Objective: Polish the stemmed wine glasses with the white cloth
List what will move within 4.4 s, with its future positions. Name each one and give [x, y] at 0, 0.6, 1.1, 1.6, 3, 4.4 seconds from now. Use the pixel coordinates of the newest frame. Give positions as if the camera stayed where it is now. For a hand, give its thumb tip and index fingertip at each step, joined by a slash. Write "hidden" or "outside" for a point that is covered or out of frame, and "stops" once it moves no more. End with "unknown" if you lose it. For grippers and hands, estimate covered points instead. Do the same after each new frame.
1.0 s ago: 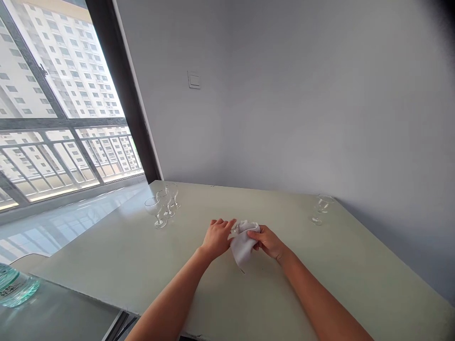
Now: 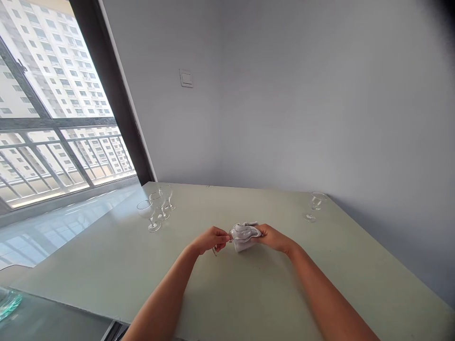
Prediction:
white cloth: [244, 237] [236, 227] [239, 227] [234, 237] [233, 242] [240, 254]
clear stemmed wine glass: [233, 236] [230, 233] [236, 219] [240, 219] [216, 223] [237, 230]
left hand: [230, 239]/[228, 247] [233, 241]/[230, 244] [232, 237]/[233, 221] [231, 232]/[233, 219] [226, 221]/[223, 219] [239, 236]/[239, 234]
right hand: [252, 240]/[247, 238] [236, 231]/[231, 228] [254, 216]/[242, 217] [237, 227]/[230, 225] [234, 241]/[234, 242] [236, 232]/[237, 238]

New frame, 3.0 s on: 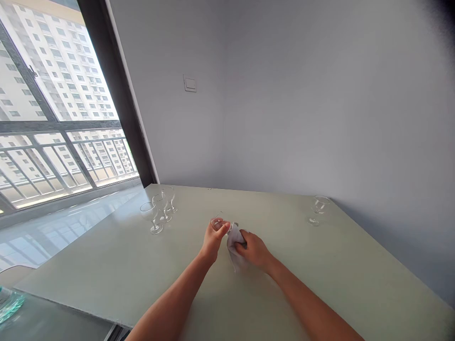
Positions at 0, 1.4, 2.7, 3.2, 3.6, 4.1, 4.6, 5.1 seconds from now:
white cloth: [235, 245] [243, 257] [238, 277] [243, 276] [243, 276] [243, 276] [243, 276] [238, 265]
clear stemmed wine glass: [220, 225] [241, 234] [220, 214] [250, 224] [282, 210] [301, 205] stops
left hand: [229, 224]/[226, 222] [242, 240]/[242, 237] [224, 225]/[225, 222] [236, 242]/[238, 226] [245, 255]/[251, 247] [246, 255]/[251, 251] [237, 248]/[241, 236] [231, 239]/[232, 230]
right hand: [237, 245]/[236, 245] [239, 236]/[239, 242] [233, 260]/[238, 258] [236, 230]/[231, 229] [272, 216]/[271, 216] [295, 214]/[294, 212] unknown

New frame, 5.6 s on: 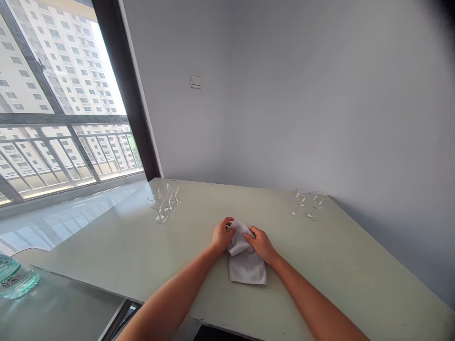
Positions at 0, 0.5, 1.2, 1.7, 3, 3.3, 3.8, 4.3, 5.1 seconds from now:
white cloth: [245, 254] [246, 256] [252, 249] [251, 248] [232, 240] [236, 235] [248, 249] [248, 246] [247, 233]
clear stemmed wine glass: [157, 206] [157, 206] [157, 206] [157, 205] [231, 221] [238, 222] [243, 233] [244, 229] [242, 226]
left hand: [233, 230]/[234, 222] [234, 231]/[236, 223] [200, 210]/[195, 209] [168, 209]/[151, 209] [228, 226]/[230, 214] [234, 226]/[234, 213] [240, 231]/[239, 244] [239, 231]/[238, 239] [236, 229]/[237, 237]
right hand: [245, 235]/[245, 237] [245, 234]/[245, 237] [256, 228]/[254, 228] [259, 226]/[256, 227] [233, 234]/[227, 225] [239, 227]/[236, 225] [254, 239]/[249, 238] [253, 236]/[248, 233] [251, 229]/[247, 231]

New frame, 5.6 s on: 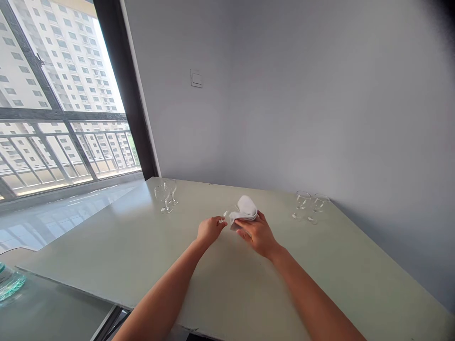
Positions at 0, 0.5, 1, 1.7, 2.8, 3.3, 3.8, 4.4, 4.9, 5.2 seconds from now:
white cloth: [245, 211] [250, 231] [239, 218] [231, 251] [230, 232] [226, 246] [230, 269] stops
clear stemmed wine glass: [232, 219] [248, 229] [239, 213] [231, 219] [221, 213] [218, 209] [233, 217] [281, 205] [289, 200] [287, 201]
left hand: [225, 223]/[224, 226] [240, 235]/[242, 222] [231, 223]/[231, 207] [237, 223]/[238, 216] [227, 215]/[227, 216] [229, 217]/[219, 207] [235, 226]/[231, 214] [244, 244]/[247, 238] [243, 243]/[247, 240] [234, 227]/[234, 222]
right hand: [242, 229]/[235, 220] [252, 215]/[249, 222] [247, 217]/[237, 212] [239, 228]/[235, 236] [233, 234]/[231, 229] [239, 224]/[227, 232] [238, 230]/[233, 229] [275, 213]/[273, 215] [282, 209]/[281, 212] [280, 215]/[282, 213]

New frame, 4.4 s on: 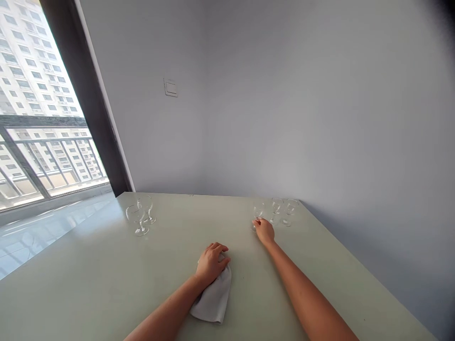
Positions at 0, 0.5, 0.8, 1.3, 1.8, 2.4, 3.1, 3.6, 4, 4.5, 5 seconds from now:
white cloth: [214, 296] [214, 296] [214, 296] [211, 290] [217, 284] [237, 264] [223, 271] [233, 282] [238, 286] [236, 284] [228, 270]
clear stemmed wine glass: [259, 215] [266, 209] stops
clear stemmed wine glass: [136, 219] [136, 219] [136, 219] [135, 218] [143, 218] [217, 240] [226, 249] [226, 259] [226, 269] [228, 264] [227, 249]
left hand: [227, 259]/[230, 252] [226, 258]/[230, 255] [216, 243]/[217, 238] [150, 222]/[131, 225] [153, 223]/[149, 224] [216, 247]/[212, 234] [219, 251]/[220, 238] [225, 267]/[219, 271] [220, 263]/[220, 279] [220, 264]/[219, 272] [217, 256]/[219, 244]
right hand: [255, 221]/[254, 223] [261, 216]/[261, 218] [260, 223]/[262, 220] [220, 254]/[224, 251] [225, 256]/[228, 257] [244, 239]/[243, 237] [227, 254]/[221, 255] [234, 276]/[231, 276] [240, 283]/[234, 282] [236, 278]/[229, 275] [232, 253]/[227, 254]

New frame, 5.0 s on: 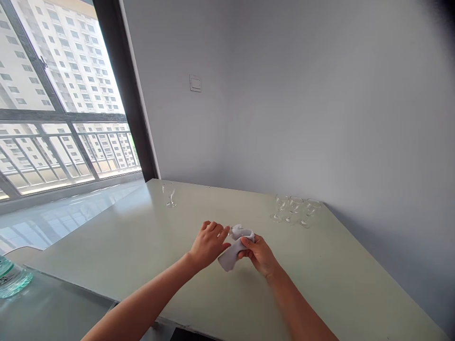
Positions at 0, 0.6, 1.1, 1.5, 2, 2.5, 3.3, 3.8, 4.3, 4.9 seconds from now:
white cloth: [236, 248] [247, 242] [234, 235] [236, 228] [239, 225] [226, 251] [226, 236] [229, 239] [219, 264] [220, 268]
clear stemmed wine glass: [237, 234] [233, 242] [231, 243] [234, 228] [243, 219] [225, 224] [214, 220] [214, 223] [210, 216] [237, 214]
left hand: [228, 241]/[230, 230] [224, 242]/[227, 253] [225, 249]/[221, 257] [225, 239]/[227, 232] [232, 233]/[236, 220] [229, 227]/[229, 221] [219, 220]/[220, 223] [217, 218]/[218, 216] [217, 220]/[207, 211] [228, 230]/[220, 215]
right hand: [242, 239]/[237, 240] [255, 246]/[248, 249] [234, 246]/[225, 240] [244, 222]/[242, 226] [237, 229]/[233, 225] [231, 241]/[228, 240] [227, 248]/[219, 244] [235, 231]/[231, 233] [222, 245]/[219, 253] [236, 225]/[237, 230]

